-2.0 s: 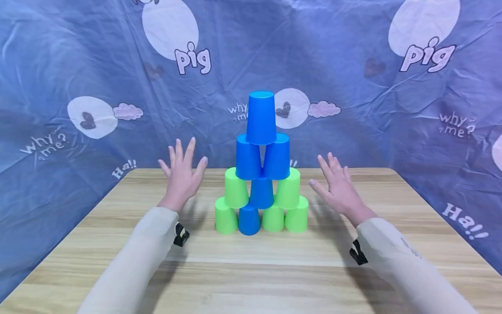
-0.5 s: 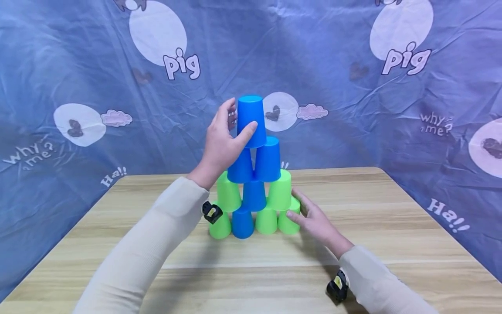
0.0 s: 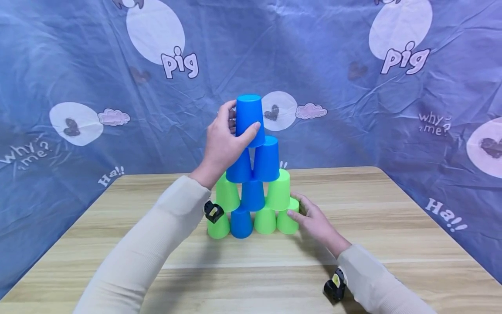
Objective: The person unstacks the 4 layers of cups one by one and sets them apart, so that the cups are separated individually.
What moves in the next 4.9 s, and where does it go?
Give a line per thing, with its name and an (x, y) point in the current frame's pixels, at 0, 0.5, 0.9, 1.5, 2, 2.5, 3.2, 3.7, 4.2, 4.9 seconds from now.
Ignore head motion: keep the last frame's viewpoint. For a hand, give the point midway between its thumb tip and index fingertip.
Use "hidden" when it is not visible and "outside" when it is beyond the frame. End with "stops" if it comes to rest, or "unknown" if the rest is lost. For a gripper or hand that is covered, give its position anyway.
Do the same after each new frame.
blue plastic cup: (250, 120) (250, 120) (241, 113) (209, 112) (185, 125) (168, 141) (161, 169) (164, 186) (162, 195) (163, 195)
left hand: (251, 111) (251, 112) (242, 105) (210, 103) (185, 118) (168, 137) (160, 167) (162, 185) (160, 194) (156, 178)

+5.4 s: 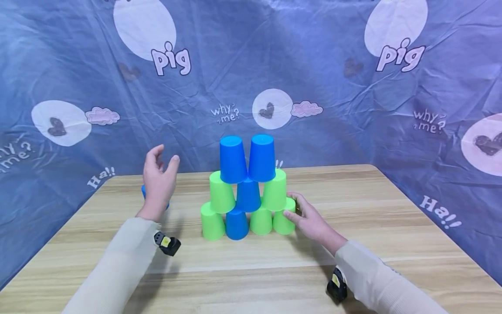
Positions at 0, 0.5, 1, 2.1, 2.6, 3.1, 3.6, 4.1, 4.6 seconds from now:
blue plastic cup: (233, 160) (233, 160) (233, 160) (233, 160) (228, 157) (215, 156) (195, 157) (178, 164) (155, 170)
left hand: (170, 151) (205, 147) (228, 154) (233, 160) (229, 157) (215, 156) (195, 158) (177, 165) (154, 170)

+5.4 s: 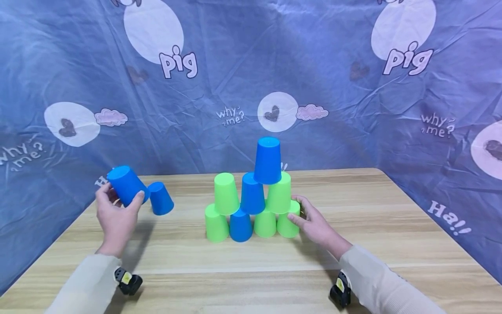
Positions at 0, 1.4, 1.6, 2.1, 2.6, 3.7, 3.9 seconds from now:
blue plastic cup: (128, 187) (127, 213) (127, 215) (129, 216) stops
left hand: (126, 186) (120, 216) (121, 217) (123, 220) (127, 190) (214, 160) (234, 160)

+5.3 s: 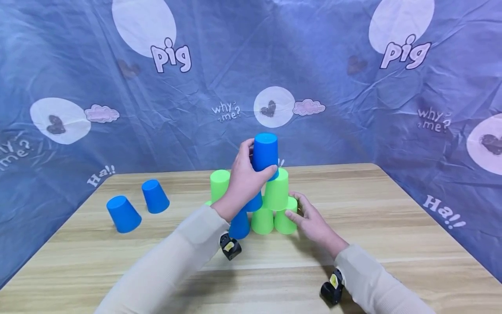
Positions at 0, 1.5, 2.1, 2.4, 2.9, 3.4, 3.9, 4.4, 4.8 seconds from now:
blue plastic cup: (265, 157) (201, 164) (162, 175) (151, 187) (146, 204) (149, 214) (150, 217) stops
left hand: (270, 151) (203, 159) (162, 171) (149, 180) (143, 199) (145, 211) (144, 214) (146, 214) (140, 191)

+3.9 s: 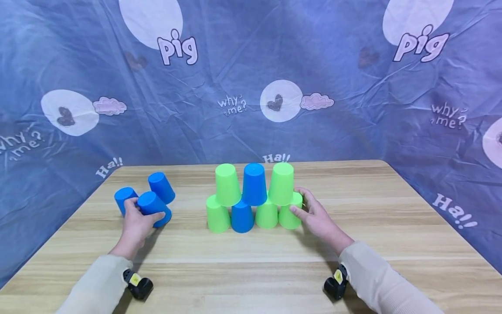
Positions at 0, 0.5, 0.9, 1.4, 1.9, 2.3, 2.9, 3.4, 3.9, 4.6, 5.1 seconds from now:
green plastic cup: (227, 185) (227, 185) (227, 185) (227, 185) (227, 185) (227, 185) (227, 185) (227, 185) (217, 180) (190, 182) (165, 186)
left hand: (150, 207) (151, 207) (145, 183) (187, 178) (219, 184) (229, 181) (230, 182) (230, 183) (220, 177) (192, 178) (167, 183)

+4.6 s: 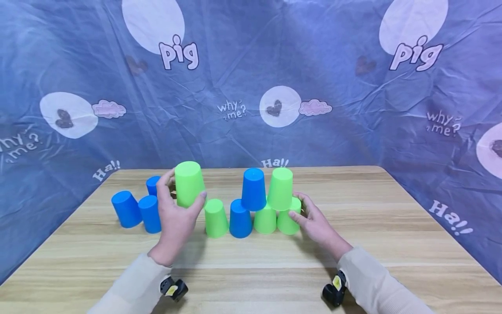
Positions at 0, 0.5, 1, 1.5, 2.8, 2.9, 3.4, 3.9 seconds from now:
green plastic cup: (190, 185) (165, 189) (128, 187) (87, 195) (94, 221) stops
left hand: (192, 181) (166, 186) (125, 182) (83, 191) (90, 220) (91, 219) (92, 217) (111, 182)

